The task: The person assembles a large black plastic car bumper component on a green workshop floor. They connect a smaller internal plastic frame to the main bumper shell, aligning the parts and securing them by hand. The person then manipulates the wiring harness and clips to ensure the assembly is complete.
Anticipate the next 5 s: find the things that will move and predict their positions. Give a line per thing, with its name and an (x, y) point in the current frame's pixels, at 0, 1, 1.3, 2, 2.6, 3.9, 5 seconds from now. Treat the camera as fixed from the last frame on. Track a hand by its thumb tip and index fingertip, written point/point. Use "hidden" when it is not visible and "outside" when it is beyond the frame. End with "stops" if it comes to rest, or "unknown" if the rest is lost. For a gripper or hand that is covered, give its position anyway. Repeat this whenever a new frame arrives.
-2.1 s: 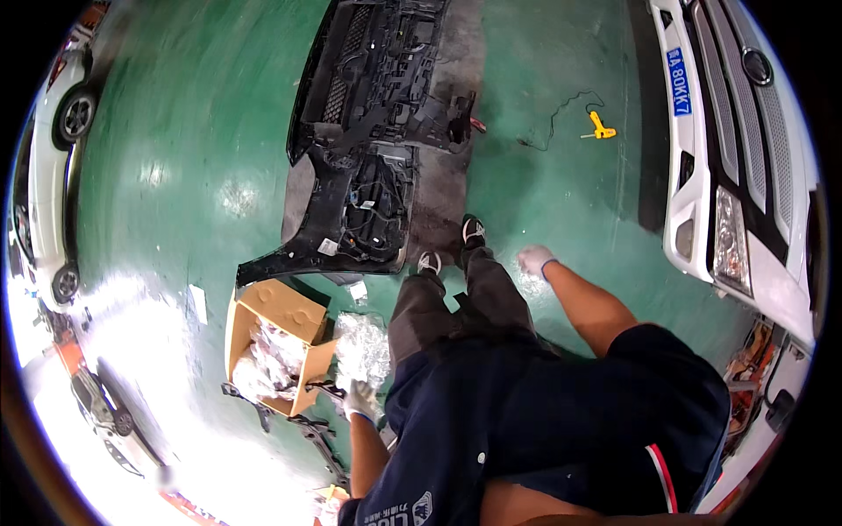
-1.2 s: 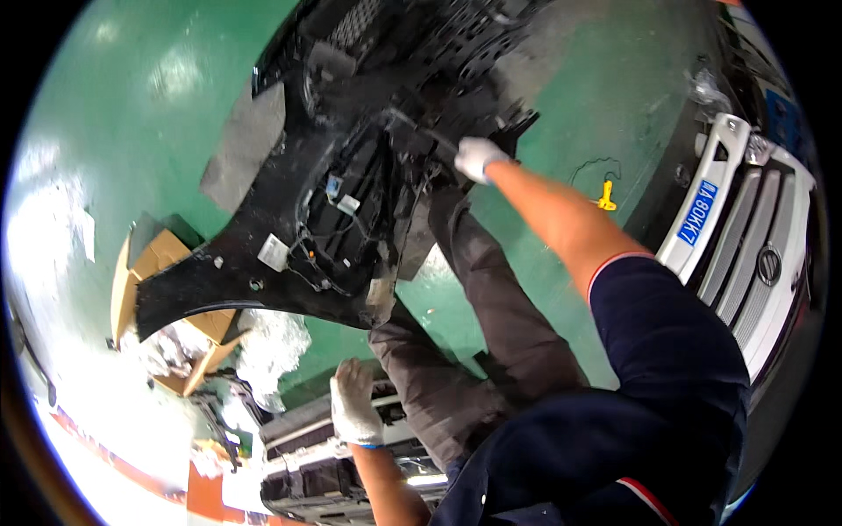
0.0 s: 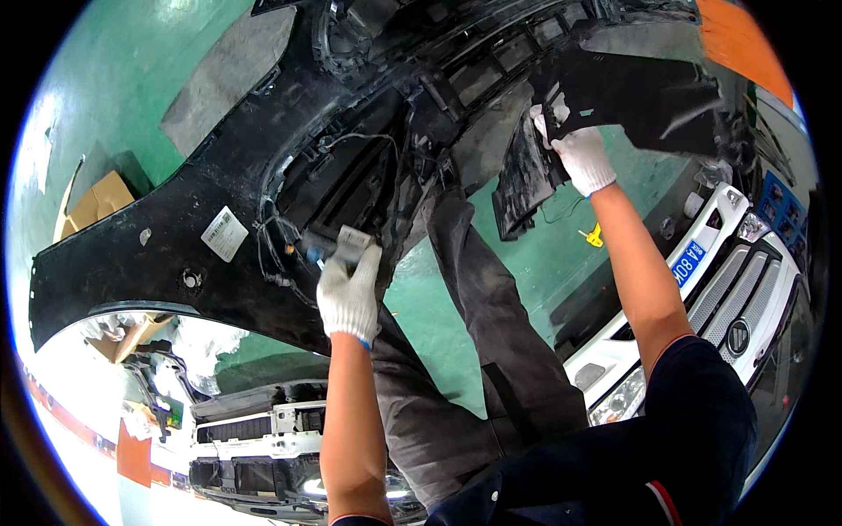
black plastic inner bumper frame: (572, 112) (524, 30) (236, 211) (232, 191) (245, 170) (306, 55) (379, 82)
black wiring harness with connectors: (329, 243) (434, 284) (469, 251) (448, 277) (454, 259) (431, 280) (430, 264)
left hand: (370, 250)/(364, 256) (497, 289)/(476, 268) (527, 264)/(504, 248) (478, 275)/(468, 249) (467, 284)/(460, 259) (476, 292)/(482, 252) (431, 299)/(436, 272)

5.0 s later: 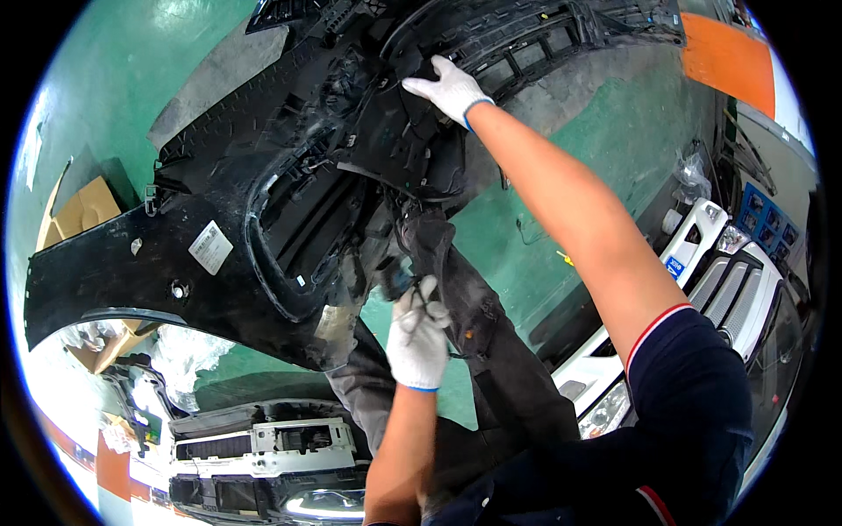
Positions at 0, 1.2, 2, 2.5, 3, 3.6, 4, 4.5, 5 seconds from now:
black plastic inner bumper frame: (362, 105) (437, 54) (431, 51) (412, 61) (422, 80) (414, 97) (424, 107) (410, 102) (419, 112)
black wiring harness with connectors: (408, 283) (380, 196) (397, 192) (395, 188) (400, 193) (372, 195) (371, 192) (376, 209) (368, 202)
left hand: (409, 317)/(414, 291) (391, 198)/(389, 200) (380, 203)/(395, 197) (375, 208)/(390, 197) (378, 205)/(389, 193) (357, 195)/(355, 182) (351, 188)/(349, 182) (377, 209)/(366, 201) (358, 202)/(351, 195)
right hand: (406, 85)/(440, 58) (499, 46)/(502, 40) (497, 29)/(482, 35) (457, 79)/(438, 83) (454, 116)/(436, 117) (453, 122)/(438, 134) (460, 141)/(439, 132) (448, 138)/(430, 128) (455, 154)/(438, 143)

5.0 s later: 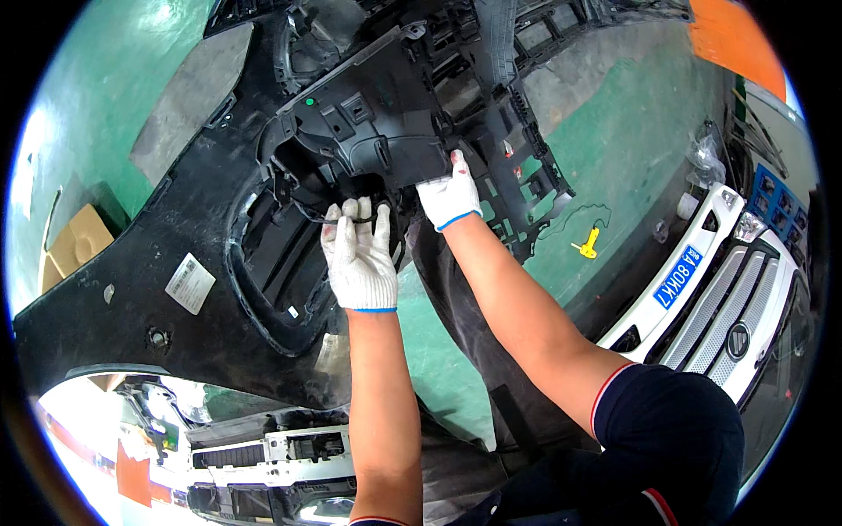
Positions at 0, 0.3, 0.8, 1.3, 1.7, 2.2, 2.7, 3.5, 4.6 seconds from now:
black plastic inner bumper frame: (414, 105) (415, 106) (447, 99) (451, 98) (445, 90) (415, 85) (418, 95) (422, 106) (415, 118)
black wiring harness with connectors: (358, 220) (354, 218) (353, 214) (351, 207) (363, 189) (381, 187) (387, 189) (390, 196) (387, 206)
left hand: (346, 222)/(337, 213) (342, 219)/(335, 214) (328, 216)/(328, 209) (321, 202)/(313, 202) (322, 189)/(311, 190) (333, 209)/(305, 200) (343, 223)/(310, 198) (367, 235)/(320, 210) (316, 184)/(313, 185)
right hand: (459, 151)/(439, 139) (463, 160)/(445, 150) (485, 144)/(472, 136) (504, 133)/(489, 132) (495, 138)/(496, 111) (470, 80)/(463, 85) (466, 81)/(463, 89) (475, 100)/(471, 104) (476, 136)/(464, 119)

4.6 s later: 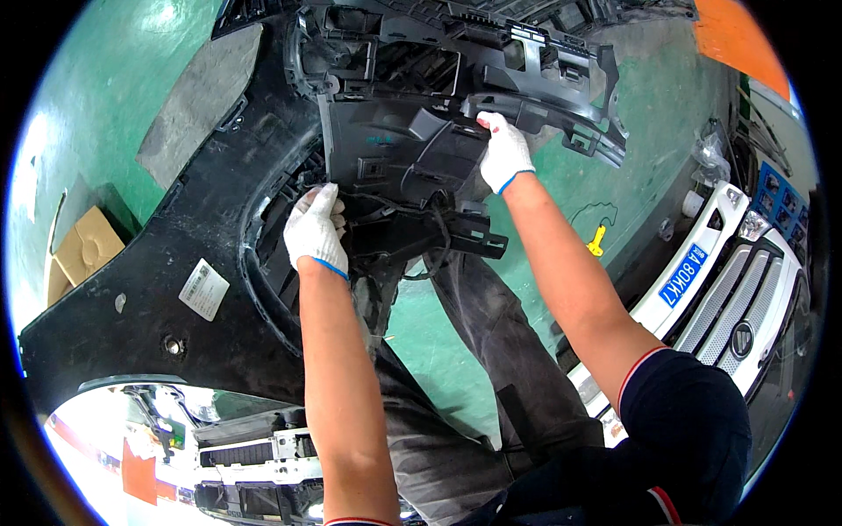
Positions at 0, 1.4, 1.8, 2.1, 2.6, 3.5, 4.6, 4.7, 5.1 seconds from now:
black plastic inner bumper frame: (428, 118) (384, 105) (381, 102) (388, 104) (383, 111) (352, 81) (365, 100) stops
black wiring harness with connectors: (401, 208) (400, 202) (407, 198) (406, 201) (407, 203) (420, 235) stops
left hand: (330, 187)/(327, 188) (355, 226)/(319, 212) (346, 226)/(318, 218) (355, 228)/(312, 221) (355, 240)/(316, 221) (353, 225)/(315, 218) (335, 219)/(299, 212) stops
right hand: (488, 137)/(476, 119) (449, 83)/(432, 88) (442, 154)/(454, 131) (426, 203)/(433, 185) (425, 194)/(437, 186) (397, 168)/(397, 156) (395, 183)/(398, 169) (394, 184)/(400, 171) (407, 159)/(413, 154)

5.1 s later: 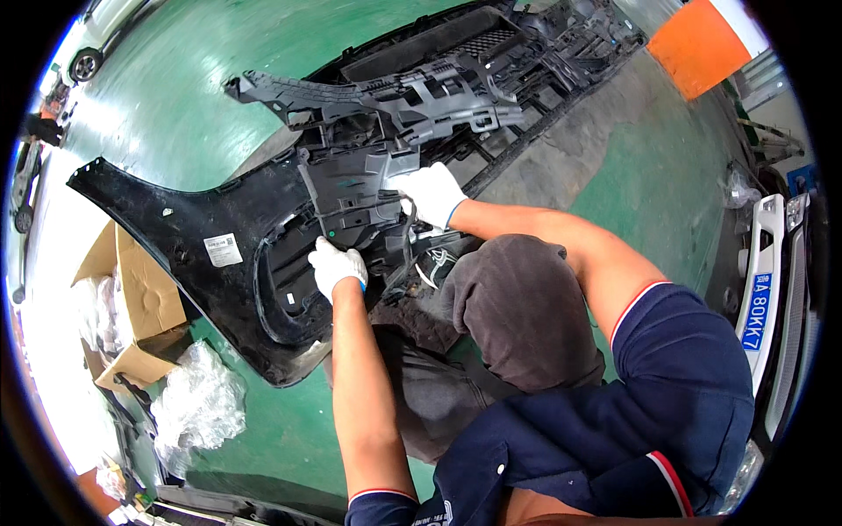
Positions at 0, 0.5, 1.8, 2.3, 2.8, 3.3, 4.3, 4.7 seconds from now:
left hand: (348, 253)/(321, 242) (349, 252)/(323, 238) (342, 256)/(311, 244) stops
right hand: (403, 203)/(408, 198) (405, 220)/(408, 210) (412, 201)/(409, 207) (403, 230)/(413, 217) (390, 213)/(382, 200) (400, 208)/(404, 202) (441, 193)/(443, 191) (398, 218)/(386, 203)

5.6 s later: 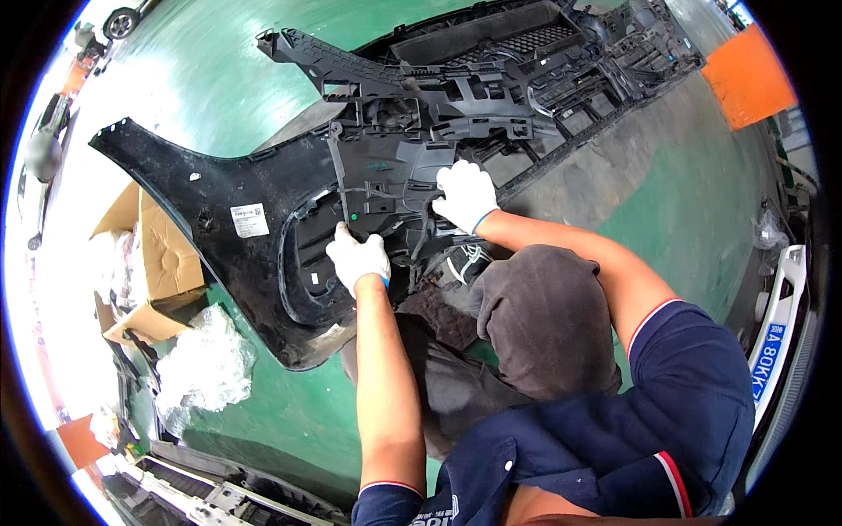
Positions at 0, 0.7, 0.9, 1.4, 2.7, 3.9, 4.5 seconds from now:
left hand: (372, 240)/(339, 225) (375, 238)/(343, 224) (375, 239)/(342, 224) (377, 240)/(345, 224) (379, 240)/(346, 224) (410, 240)/(371, 229) (442, 243)/(399, 247)
right hand: (438, 203)/(446, 183) (446, 195)/(449, 181) (448, 194)/(448, 180) (448, 193)/(449, 182) (452, 190)/(450, 178) (366, 178)/(367, 168) (359, 173)/(360, 165)

